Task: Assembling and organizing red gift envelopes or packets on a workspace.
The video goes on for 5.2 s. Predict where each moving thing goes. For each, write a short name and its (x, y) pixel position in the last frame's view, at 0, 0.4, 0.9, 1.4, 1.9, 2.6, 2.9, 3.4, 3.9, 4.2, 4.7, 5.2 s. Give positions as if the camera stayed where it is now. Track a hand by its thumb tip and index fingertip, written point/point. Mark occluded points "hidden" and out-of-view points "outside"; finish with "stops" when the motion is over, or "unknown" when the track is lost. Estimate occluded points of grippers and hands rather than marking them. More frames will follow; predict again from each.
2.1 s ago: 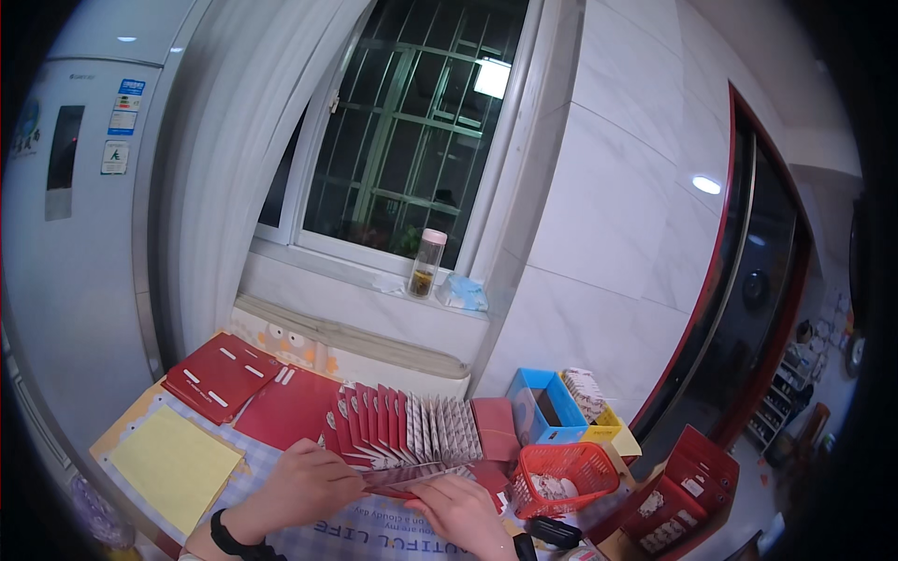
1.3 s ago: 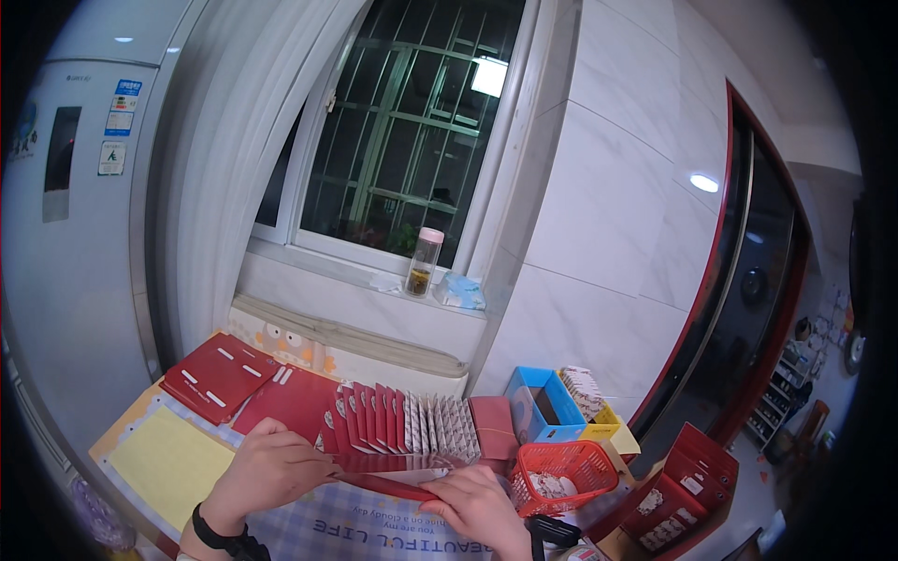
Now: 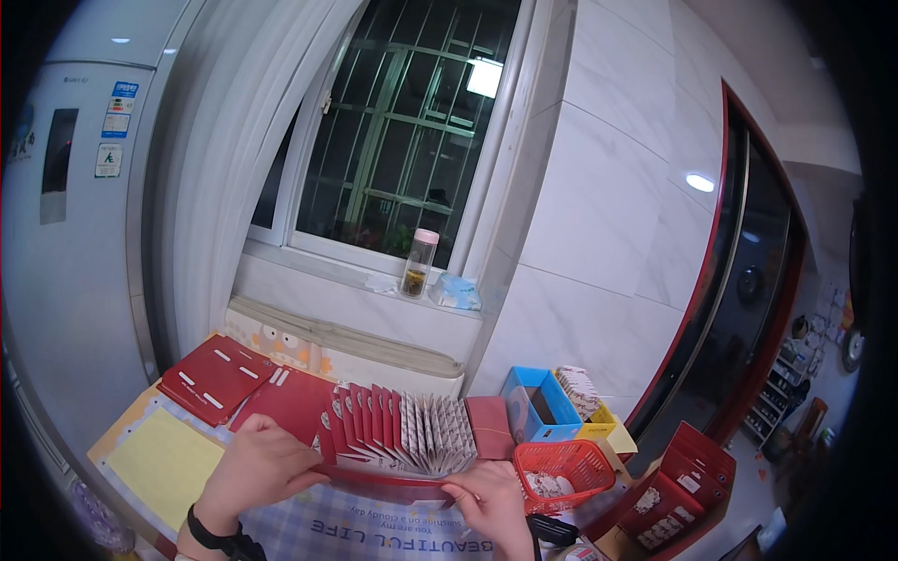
red money wallet package with barcode: (386, 482) (385, 492) (407, 473) (404, 487) (380, 441) (397, 467) (401, 474) (403, 479) (369, 512) (358, 544) (361, 554) (361, 556)
left hand: (322, 476)/(318, 465) (368, 508)/(370, 503) (333, 472)/(333, 469) (351, 479)/(352, 464) (318, 429)/(316, 406) (326, 429)/(315, 401) (332, 438)/(321, 411) (331, 440)/(328, 423) (316, 452)/(315, 450) (301, 502)/(302, 501) (312, 519)/(311, 511) (314, 520)/(311, 510)
right hand: (439, 492)/(442, 483) (398, 515)/(393, 502) (472, 490)/(480, 484) (461, 484)/(465, 480) (486, 452)/(518, 421) (471, 457)/(481, 431) (480, 461)/(482, 442) (486, 457)/(483, 446) (441, 477)/(437, 475) (411, 510)/(409, 509) (403, 525)/(401, 516) (389, 523)/(389, 511)

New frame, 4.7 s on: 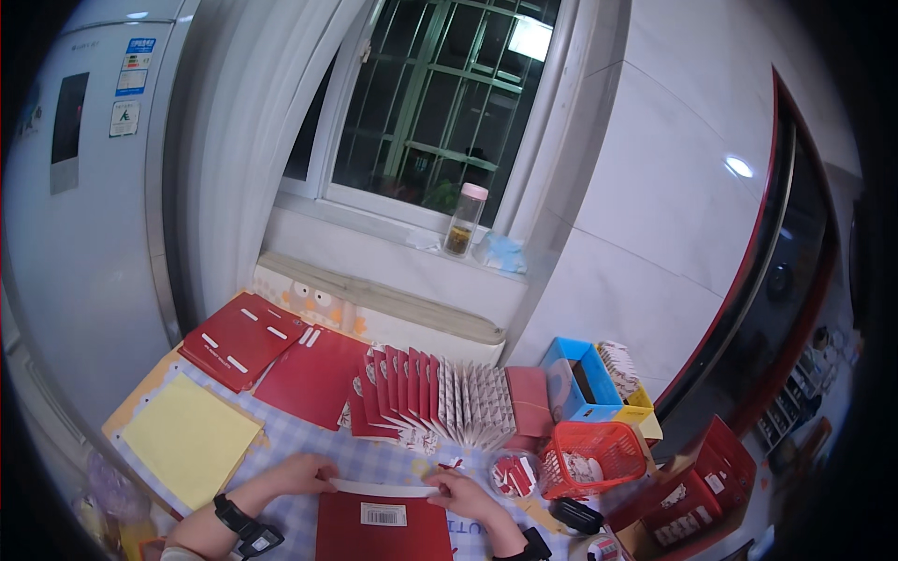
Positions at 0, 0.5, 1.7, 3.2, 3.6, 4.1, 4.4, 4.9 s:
red money wallet package with barcode: (383, 530) (383, 533) (382, 537) (375, 465) (364, 495) (383, 491) (375, 493) (374, 494)
left hand: (335, 493)/(334, 483) (337, 493)/(335, 482) (344, 503)/(345, 501) (311, 428)/(323, 421) (259, 399)/(277, 431) (302, 450)/(316, 438) (308, 442)/(319, 434) (307, 436)/(317, 428)
right hand: (429, 501)/(427, 490) (415, 498)/(416, 486) (407, 509)/(405, 505) (460, 462)/(461, 458) (457, 460)/(451, 448) (477, 454)/(466, 444) (471, 458)/(460, 447) (467, 461)/(457, 452)

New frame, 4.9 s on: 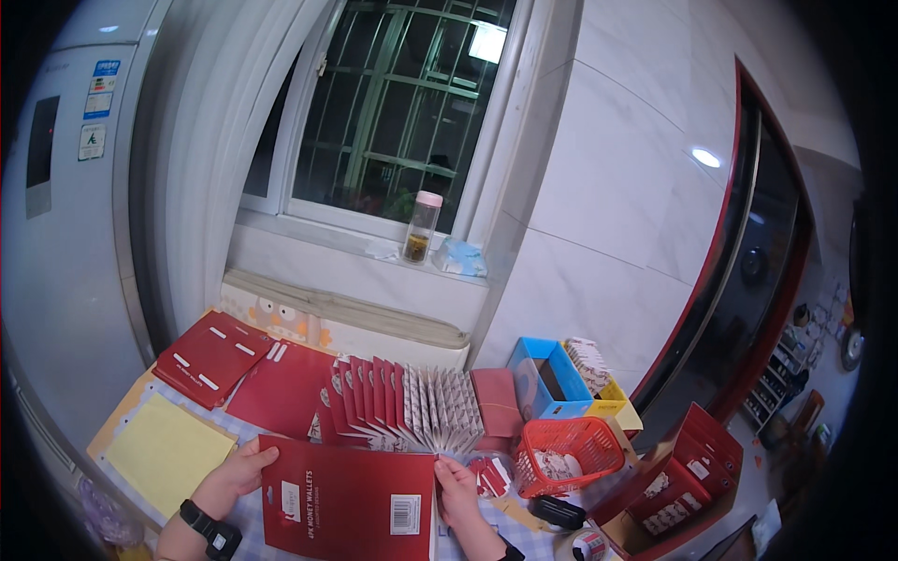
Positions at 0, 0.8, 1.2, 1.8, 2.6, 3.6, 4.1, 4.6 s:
red money wallet package with barcode: (348, 502) (343, 497) (334, 483) (328, 478) (324, 470) (333, 469) (332, 477) (328, 475)
left hand: (278, 448)/(288, 439) (277, 455)/(286, 440) (266, 437)/(275, 428) (261, 431)/(270, 422) (255, 431)/(263, 421) (258, 445)/(264, 429) (258, 454)/(265, 432) (262, 453)/(260, 425)
right hand: (437, 465)/(427, 457) (429, 468)/(431, 450) (417, 475)/(414, 466) (407, 492)/(402, 468) (409, 493)/(409, 486) (406, 480)/(420, 451) (417, 476)/(423, 459) (418, 480)/(421, 462)

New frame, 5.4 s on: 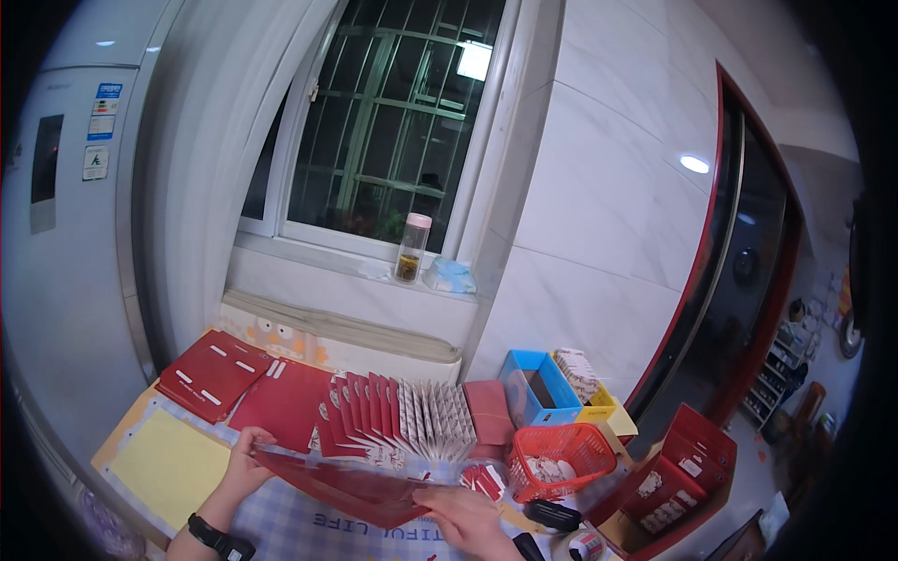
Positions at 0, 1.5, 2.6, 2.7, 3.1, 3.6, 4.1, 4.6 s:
red money wallet package with barcode: (351, 489) (369, 522) (368, 548) (367, 548) (367, 550) (348, 549) stops
left hand: (286, 468)/(270, 437) (308, 473)/(306, 454) (338, 528)/(336, 519) (339, 528)/(337, 520) (341, 524)/(343, 517) (257, 483)/(259, 466) (226, 458)/(227, 446) (182, 474)/(169, 458)
right hand: (420, 512)/(415, 497) (430, 480)/(433, 467) (402, 524)/(407, 521) (401, 524)/(406, 521) (405, 531)/(389, 520) (394, 521)/(384, 510) (327, 510)/(321, 495) (325, 524)/(318, 507)

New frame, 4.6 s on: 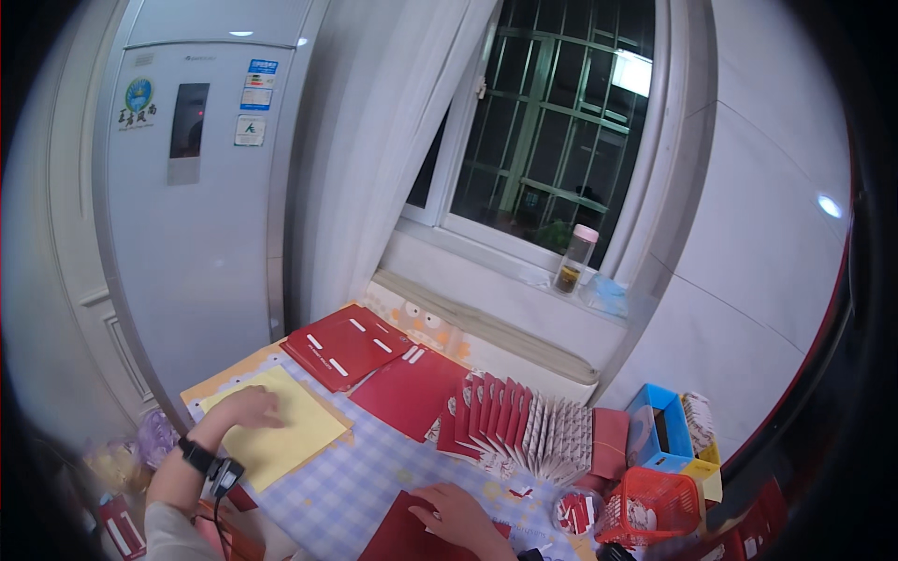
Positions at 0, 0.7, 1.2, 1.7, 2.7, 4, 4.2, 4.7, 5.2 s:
yellow sticker sheet: (274, 425) (273, 424) (284, 407) (283, 411) (297, 416) (347, 452) stops
left hand: (281, 428)/(272, 411) (221, 463)/(234, 467) (266, 440)/(275, 444) (292, 468)/(290, 462) (302, 451)/(308, 456) (368, 519)/(374, 512) stops
right hand: (411, 512)/(411, 494) (398, 523)/(399, 510) (397, 525)/(398, 512) (397, 522)/(398, 510) (398, 524)/(399, 511) (384, 519)/(386, 511) stops

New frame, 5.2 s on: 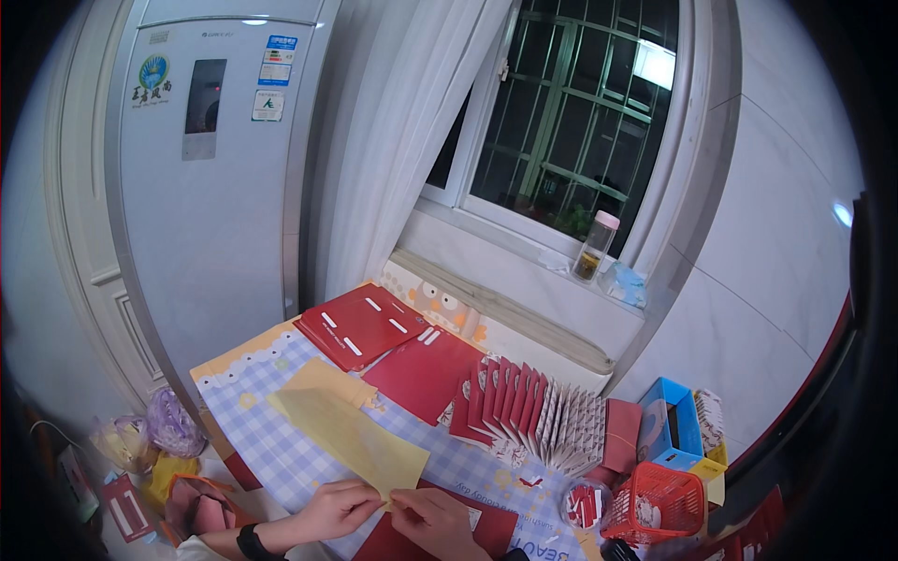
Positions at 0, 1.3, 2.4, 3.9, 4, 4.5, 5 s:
yellow sticker sheet: (354, 439) (334, 412) stops
left hand: (376, 505)/(381, 500) (267, 407)/(267, 392) (460, 495)/(459, 501) (449, 503)/(449, 501) stops
right hand: (396, 504)/(398, 498) (490, 499)/(495, 493) (478, 512)/(476, 501) (472, 513)/(475, 509) (472, 513)/(476, 509) (472, 512)/(476, 510) (473, 511)/(475, 502)

